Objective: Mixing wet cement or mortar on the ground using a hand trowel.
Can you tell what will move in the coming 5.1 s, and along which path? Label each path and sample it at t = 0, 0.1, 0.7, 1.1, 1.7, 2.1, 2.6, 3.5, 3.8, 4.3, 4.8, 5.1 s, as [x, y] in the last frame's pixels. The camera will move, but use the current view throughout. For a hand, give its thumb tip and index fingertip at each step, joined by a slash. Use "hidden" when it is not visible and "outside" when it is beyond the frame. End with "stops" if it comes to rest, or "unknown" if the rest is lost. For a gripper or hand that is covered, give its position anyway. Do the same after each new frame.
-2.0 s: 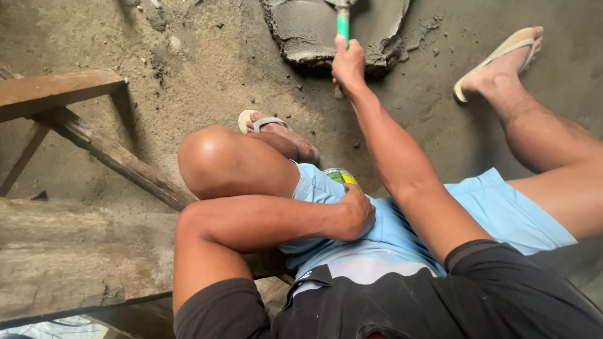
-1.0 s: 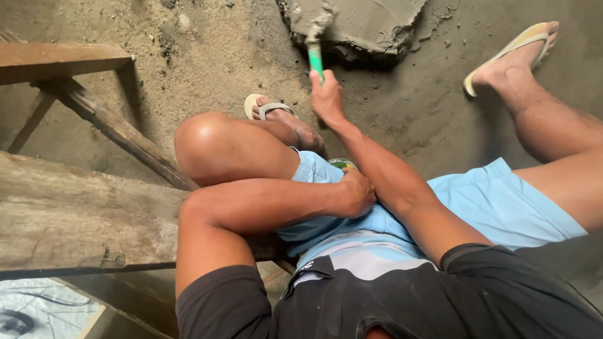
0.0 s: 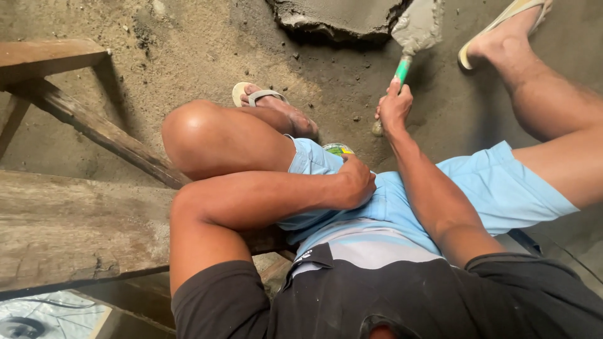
green-handled masonry trowel: [407, 57] [395, 54] outside outside outside outside outside outside outside outside [393, 24] [395, 19]
left hand: [364, 185]/[360, 184] [364, 186]/[359, 185] [365, 187]/[366, 187] [361, 183]/[361, 181] [365, 186]/[364, 182] [369, 179]/[365, 179] [366, 180]/[365, 176] [370, 178]/[368, 174] [363, 178]/[363, 175] [363, 178]/[356, 174] [365, 175]/[357, 172] [365, 173]/[356, 171]
right hand: [396, 81]/[387, 92] [387, 78]/[379, 88] outside outside outside outside outside outside/[300, 9] [371, 4]/[364, 17] [422, 20]/[414, 36] [376, 57]/[378, 73] [380, 56]/[381, 71]

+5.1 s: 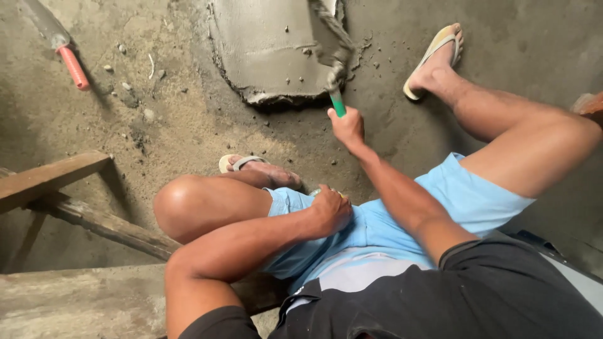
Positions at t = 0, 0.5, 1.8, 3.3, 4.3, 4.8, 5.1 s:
green-handled masonry trowel: [334, 81] [342, 82] [321, 82] [297, 123] [285, 94] [298, 79] [263, 101]
left hand: [345, 209]/[338, 210] [343, 212]/[341, 210] [353, 213]/[354, 207] [350, 207]/[350, 202] stops
right hand: [332, 110]/[337, 121] [315, 103]/[323, 120] [313, 106]/[322, 107] [320, 141]/[327, 140] [292, 107]/[310, 115] [307, 93]/[310, 104] [276, 114]/[289, 116]

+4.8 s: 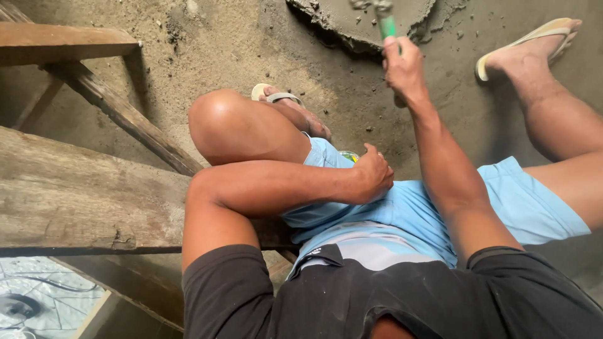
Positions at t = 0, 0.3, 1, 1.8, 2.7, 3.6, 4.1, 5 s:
green-handled masonry trowel: [384, 15] [329, 31] [316, 33] [385, 55] [391, 25] outside [387, 15] [395, 80]
left hand: [386, 182]/[387, 173] [385, 179]/[384, 175] [378, 178]/[372, 175] [380, 180]/[389, 173] [387, 178]/[392, 169] [407, 161]/[407, 157] [400, 55]/[391, 57] [388, 92]/[368, 97]
right hand: [388, 37]/[384, 52] [339, 52]/[350, 60] [323, 56]/[331, 69] [403, 70]/[417, 92] [405, 40]/[400, 72] [421, 62]/[429, 58] [395, 126]/[401, 71] [441, 97]/[444, 66]

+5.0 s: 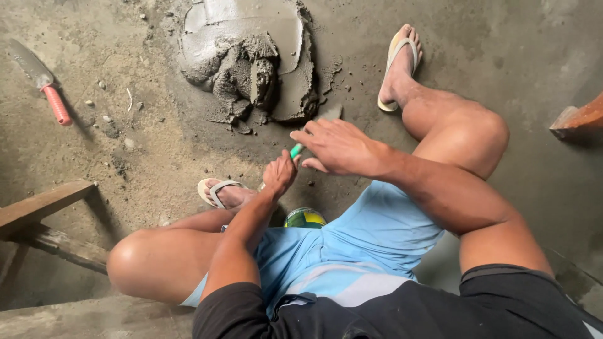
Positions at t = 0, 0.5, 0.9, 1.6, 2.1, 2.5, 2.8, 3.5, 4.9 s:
green-handled masonry trowel: [301, 143] [270, 103] [285, 116] [273, 108] [289, 112] [336, 129] [310, 91] [266, 111] [259, 108]
left hand: [298, 155]/[287, 163] [268, 118]/[268, 132] [284, 132]/[279, 145] [275, 115]/[277, 133] [294, 124]/[302, 143] [338, 141]/[334, 152] [317, 96]/[316, 110] [266, 118]/[284, 135] [259, 116]/[266, 138]
right hand: [303, 163]/[298, 139] [312, 147]/[304, 118] [315, 151]/[305, 117] [317, 156]/[307, 124] [353, 130]/[351, 95] [361, 128]/[361, 89] [360, 127]/[360, 87] [337, 143]/[333, 109] [338, 140]/[334, 106]

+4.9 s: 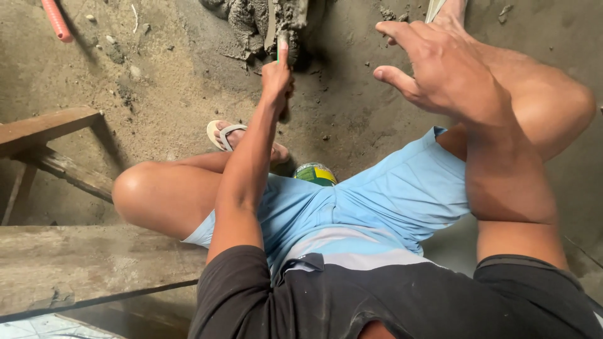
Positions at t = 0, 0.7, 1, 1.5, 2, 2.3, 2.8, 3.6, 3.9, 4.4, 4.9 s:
green-handled masonry trowel: [284, 34] [328, 72] [332, 80] [272, 63] [260, 40] [268, 26] [273, 39] [319, 36] [330, 35] [301, 42] [310, 69]
left hand: [283, 44]/[289, 72] [328, 86]/[321, 110] [331, 93]/[320, 111] [271, 76]/[252, 90] [264, 46]/[260, 72] [264, 27]/[284, 46] [274, 46]/[292, 62] [338, 70]/[331, 53] [361, 121]/[354, 99] [337, 156]/[338, 164] [347, 152]/[349, 158]
right hand: [377, 73]/[380, 28] [368, 90]/[369, 48] [366, 92]/[367, 48] [371, 81]/[370, 38] [376, 74]/[379, 29] [366, 83]/[367, 40] [352, 96]/[352, 55] [327, 50]/[337, 68] [334, 70]/[341, 73] [302, 65]/[314, 66] [319, 85]/[327, 80]

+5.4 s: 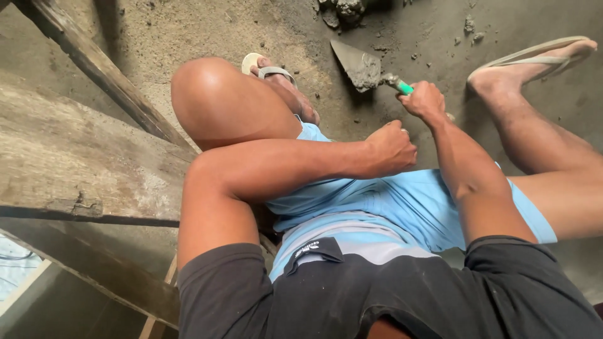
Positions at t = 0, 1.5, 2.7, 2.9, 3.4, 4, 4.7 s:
green-handled masonry trowel: [386, 79] outside [354, 30] [362, 41] [373, 56] [348, 76] [365, 15]
left hand: [400, 155]/[398, 154] [391, 156]/[388, 160] [391, 156]/[385, 154] [391, 156]/[386, 152] [397, 158]/[389, 151] [395, 161]/[390, 158] [386, 154]/[382, 163]
right hand: [401, 97]/[406, 99] [397, 16]/[405, 32] [359, 64]/[368, 62] [365, 76]/[372, 76] [373, 90]/[377, 89] [351, 104]/[362, 107] [356, 32]/[369, 43]

